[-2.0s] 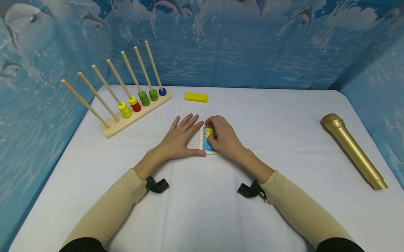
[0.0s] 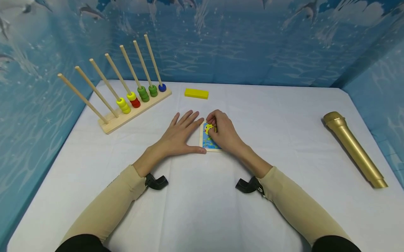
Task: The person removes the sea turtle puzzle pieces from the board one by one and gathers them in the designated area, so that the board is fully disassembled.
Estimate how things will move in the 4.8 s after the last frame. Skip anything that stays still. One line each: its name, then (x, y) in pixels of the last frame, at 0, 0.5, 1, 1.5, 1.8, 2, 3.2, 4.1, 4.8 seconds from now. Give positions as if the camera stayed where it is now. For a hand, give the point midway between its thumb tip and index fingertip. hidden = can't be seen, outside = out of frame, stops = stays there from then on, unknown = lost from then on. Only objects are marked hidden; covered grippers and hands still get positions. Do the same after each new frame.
blue and yellow corner puzzle piece: (207, 127) (208, 127) (210, 125) (233, 113) (240, 112) stops
right hand: (216, 124) (213, 127) (213, 124) (239, 108) (247, 107) (248, 108) (225, 128) stops

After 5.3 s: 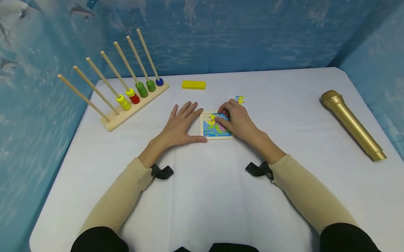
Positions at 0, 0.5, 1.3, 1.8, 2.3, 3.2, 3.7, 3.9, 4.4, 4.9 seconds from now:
yellow and blue edge puzzle piece: (215, 117) (215, 117) (215, 117) (215, 117) (215, 117) (214, 117) (217, 113) (225, 105) (251, 99) (252, 100)

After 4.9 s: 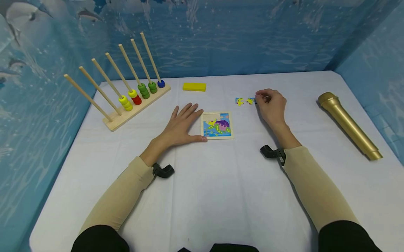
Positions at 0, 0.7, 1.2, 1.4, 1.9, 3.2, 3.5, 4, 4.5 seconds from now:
blue corner puzzle piece with purple tab: (225, 117) (225, 117) (225, 117) (225, 117) (225, 118) (243, 104) (264, 98) stops
right hand: (264, 94) (235, 115) (231, 117) (232, 118) (233, 119) (252, 98) (272, 91) (273, 95) (271, 95)

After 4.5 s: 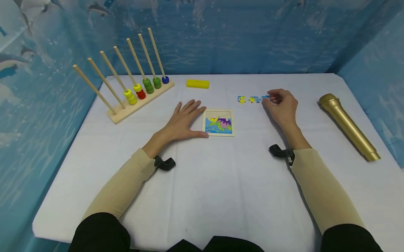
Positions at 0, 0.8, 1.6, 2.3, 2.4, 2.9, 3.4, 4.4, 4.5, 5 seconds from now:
blue puzzle piece with turtle neck: (210, 122) (210, 122) (210, 122) (212, 120) (212, 120) (214, 117) (239, 109) hidden hidden hidden
right hand: (273, 95) (234, 112) (217, 123) (219, 119) (219, 119) (222, 113) (247, 104) (241, 109) (238, 112) (228, 121)

